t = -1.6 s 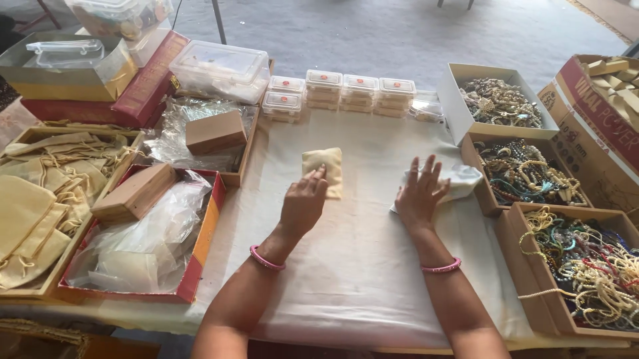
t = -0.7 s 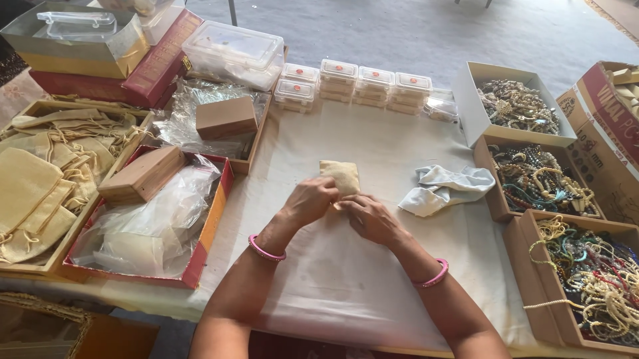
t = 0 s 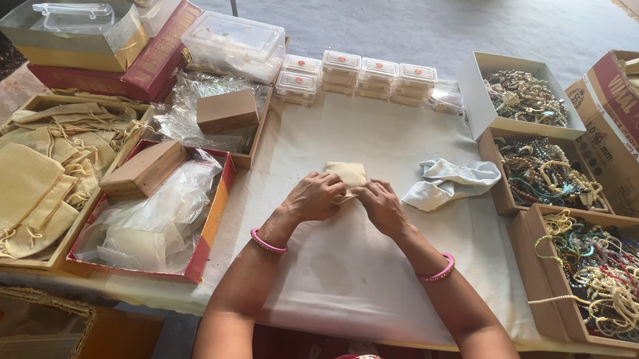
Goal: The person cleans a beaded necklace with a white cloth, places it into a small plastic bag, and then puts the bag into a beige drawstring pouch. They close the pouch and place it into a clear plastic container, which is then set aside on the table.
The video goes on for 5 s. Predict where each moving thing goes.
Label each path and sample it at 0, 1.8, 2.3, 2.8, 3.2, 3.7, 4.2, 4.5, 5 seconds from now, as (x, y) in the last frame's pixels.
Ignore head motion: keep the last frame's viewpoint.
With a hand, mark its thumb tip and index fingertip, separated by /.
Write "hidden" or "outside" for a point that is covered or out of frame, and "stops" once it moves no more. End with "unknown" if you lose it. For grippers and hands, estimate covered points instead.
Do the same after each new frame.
beige drawstring pouch: (346, 177) hidden hidden (365, 180) (363, 180) (385, 168) (386, 159) (386, 158) (361, 177)
small clear plastic container: hidden outside outside outside outside (360, 207) (376, 189) (373, 196) (357, 178)
left hand: (340, 204)/(339, 196) outside outside outside (95, 301)/(81, 273) (350, 231)/(340, 199) (365, 209)/(366, 162) (363, 213)/(359, 176) (355, 190)/(334, 163)

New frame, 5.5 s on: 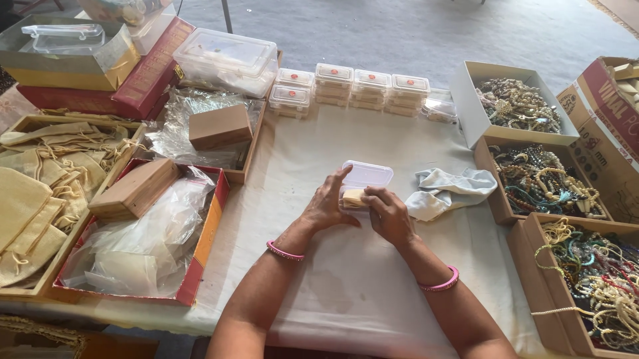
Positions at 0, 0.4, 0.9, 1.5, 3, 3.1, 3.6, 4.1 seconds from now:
small clear plastic container: (361, 191) (365, 190) (366, 196) (364, 199) (368, 195) (366, 196) (367, 191) (351, 150)
left hand: (359, 225)/(351, 163) (368, 218)/(363, 198) (365, 223)/(353, 209) (358, 228)/(356, 174) (354, 214)/(356, 196) (354, 218)/(353, 199) (356, 205)/(353, 184) (374, 229)/(364, 223)
right hand: (371, 206)/(363, 198) (364, 217)/(364, 200) (361, 217)/(370, 209) (364, 214)/(379, 183) (375, 206)/(377, 203) (375, 208)/(377, 206) (366, 208)/(364, 190) (365, 165)/(368, 149)

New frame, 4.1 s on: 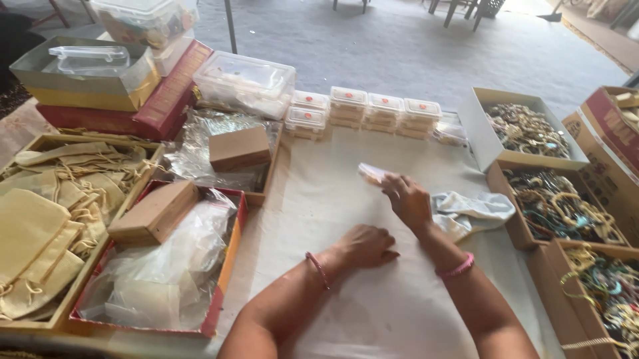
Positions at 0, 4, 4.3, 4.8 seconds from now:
small clear plastic container: (375, 176) hidden hidden (347, 184)
left hand: (397, 255)/(386, 249) (400, 270)/(394, 269) (391, 226)/(385, 225) (348, 201)/(336, 162)
right hand: (386, 189)/(390, 174) (317, 93)/(314, 91) (319, 110)/(323, 107) (355, 194)/(357, 188)

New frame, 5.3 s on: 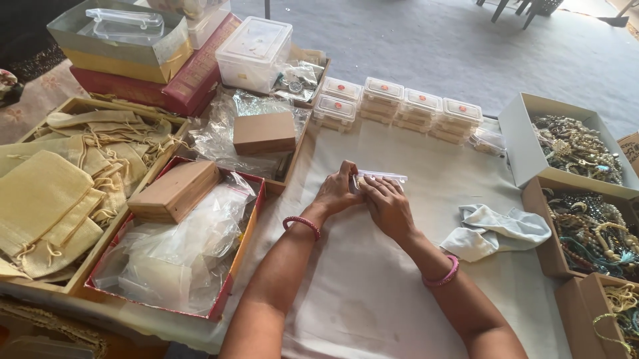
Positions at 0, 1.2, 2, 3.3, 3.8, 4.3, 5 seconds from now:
beige drawstring pouch: (363, 183) (372, 189) (376, 190) hidden hidden hidden hidden
small clear plastic container: (377, 182) (378, 188) (378, 189) (375, 187) (385, 163) (373, 126) (372, 126)
left hand: (368, 198)/(353, 172) (367, 207)/(354, 173) (364, 208)/(356, 191) (360, 198)/(361, 175) (361, 197)/(362, 172) (364, 197)/(363, 188) (364, 197)/(363, 188)
right hand: (367, 195)/(363, 184) (379, 210)/(382, 199) (395, 201)/(394, 200) (382, 204)/(382, 187) (387, 177)/(383, 169) (374, 137)/(364, 124) (360, 143)/(361, 123)

